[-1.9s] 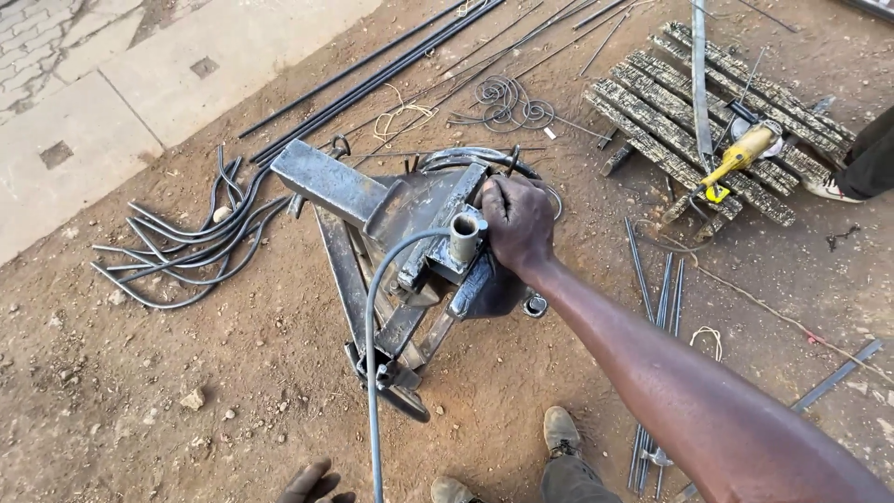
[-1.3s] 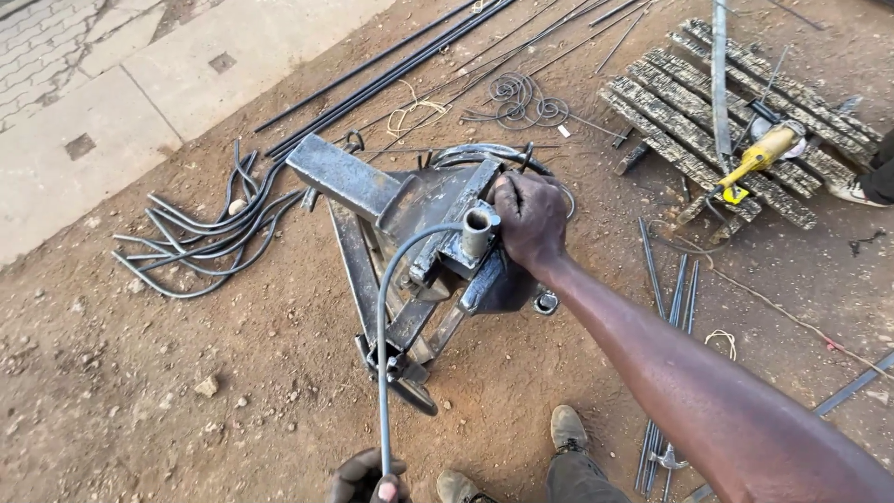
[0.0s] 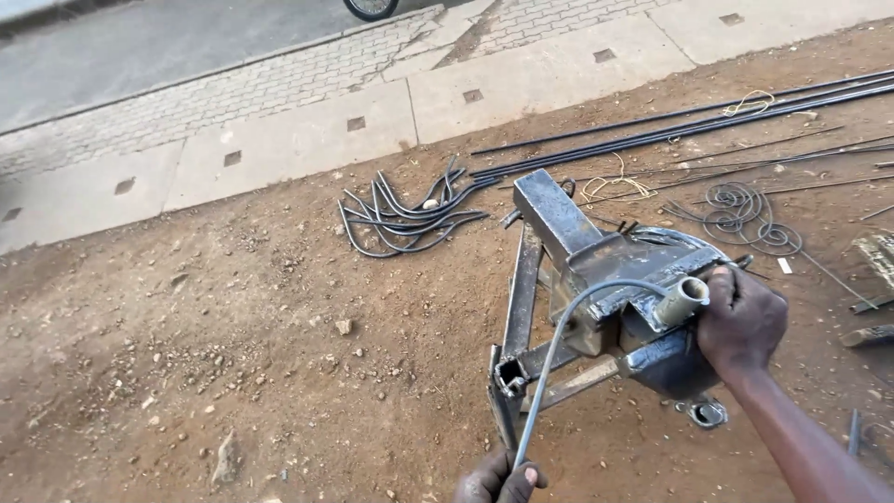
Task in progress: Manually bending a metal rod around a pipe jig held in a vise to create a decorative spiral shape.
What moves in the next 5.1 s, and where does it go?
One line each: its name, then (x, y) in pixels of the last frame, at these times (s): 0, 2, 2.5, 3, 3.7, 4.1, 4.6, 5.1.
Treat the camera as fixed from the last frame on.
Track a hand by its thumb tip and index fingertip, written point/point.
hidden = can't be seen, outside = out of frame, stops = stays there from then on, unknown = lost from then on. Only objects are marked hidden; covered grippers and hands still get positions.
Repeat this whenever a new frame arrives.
right hand: (725, 273)/(716, 306) (686, 270)/(681, 276) (697, 304)/(696, 302) (688, 319)/(692, 295) (696, 316)/(691, 295) (698, 311)/(691, 297) (701, 313)/(698, 301) (704, 318)/(700, 304)

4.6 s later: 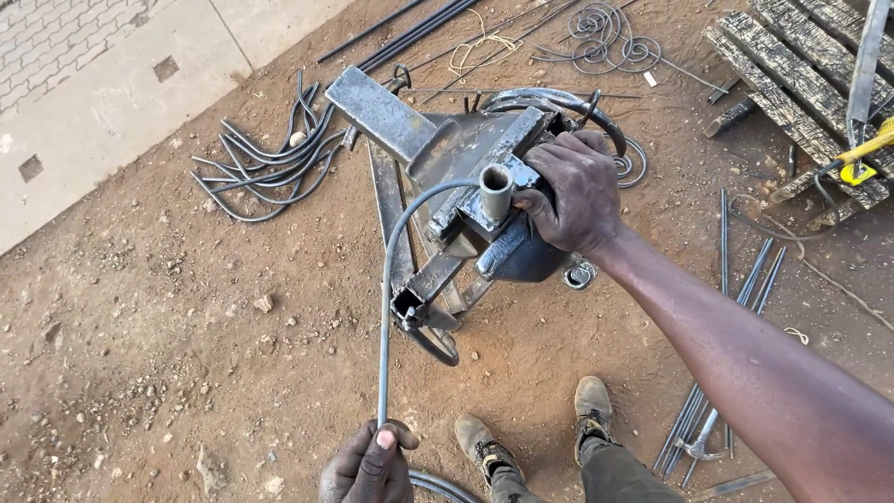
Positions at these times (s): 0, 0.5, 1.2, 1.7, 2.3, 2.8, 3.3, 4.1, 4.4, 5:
curved grey metal rod: (386, 310) (391, 315) (403, 322) (410, 335) (426, 342) (435, 343) (462, 339) (473, 321) stops
left hand: (392, 433)/(414, 443) (405, 431)/(428, 443) (434, 425)/(462, 423) (464, 423)/(489, 416) (484, 416)/(510, 407) (499, 411)/(522, 401) (537, 380)/(556, 365) (546, 366)/(576, 357) (549, 366)/(574, 353) (543, 366)/(566, 347)
right hand: (516, 198)/(527, 175) (518, 203)/(527, 178) (543, 170)/(531, 175) (529, 174)/(520, 179) (535, 174)/(530, 182) (534, 198)/(529, 180) (538, 200)/(524, 187) (565, 208)/(531, 147) (509, 234)/(453, 188) (484, 228)/(437, 191)

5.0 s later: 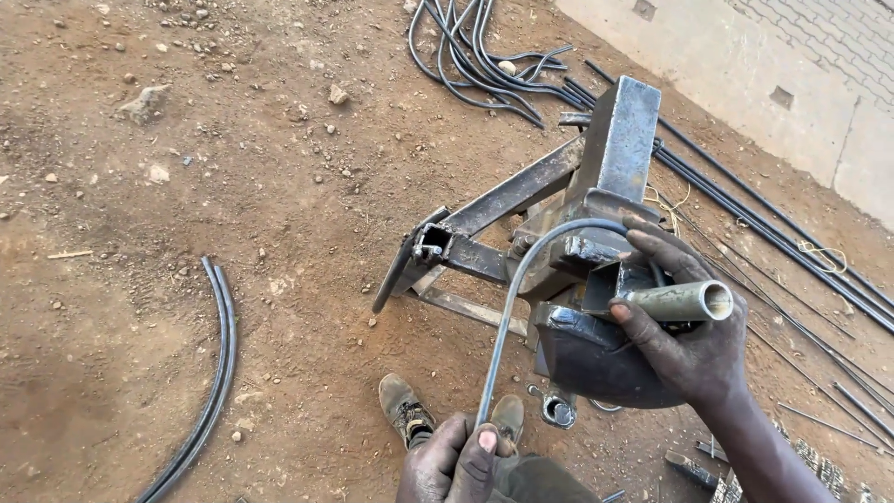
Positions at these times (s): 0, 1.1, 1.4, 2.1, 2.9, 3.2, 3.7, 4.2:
curved grey metal rod: (501, 331) (536, 371) (556, 384) (532, 366) (524, 362) (519, 360) stops
left hand: (487, 429)/(510, 442) (530, 444)/(551, 438) (562, 448)/(579, 436) (535, 462)/(557, 467) (522, 459)/(542, 464) (514, 457)/(533, 462) (507, 458)/(523, 465) (501, 455)/(519, 462)
right hand: (613, 304)/(632, 239) (621, 328)/(634, 250) (628, 331)/(638, 262) (650, 331)/(628, 251) (660, 338)/(627, 255) (661, 336)/(629, 251) (661, 338)/(625, 239) (661, 337)/(625, 235)

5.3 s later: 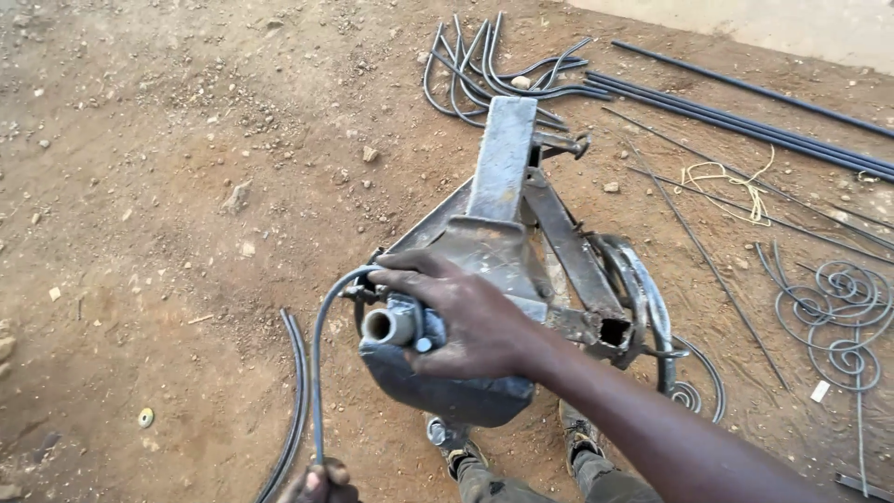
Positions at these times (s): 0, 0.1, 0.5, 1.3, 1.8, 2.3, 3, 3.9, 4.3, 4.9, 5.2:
curved grey metal rod: (316, 384) (313, 383) (309, 400) (315, 413) (317, 425) (328, 433) (347, 442) (362, 442) (365, 441) (342, 436) (337, 438)
right hand: (402, 363)/(372, 273) (392, 364)/(370, 269) (383, 366)/(359, 268) (390, 366)/(361, 274) (393, 367)/(362, 271) (400, 365)/(360, 268) (416, 353)/(366, 271) (418, 353)/(365, 284) (413, 356)/(364, 284) (408, 361)/(362, 299) (392, 375)/(362, 300)

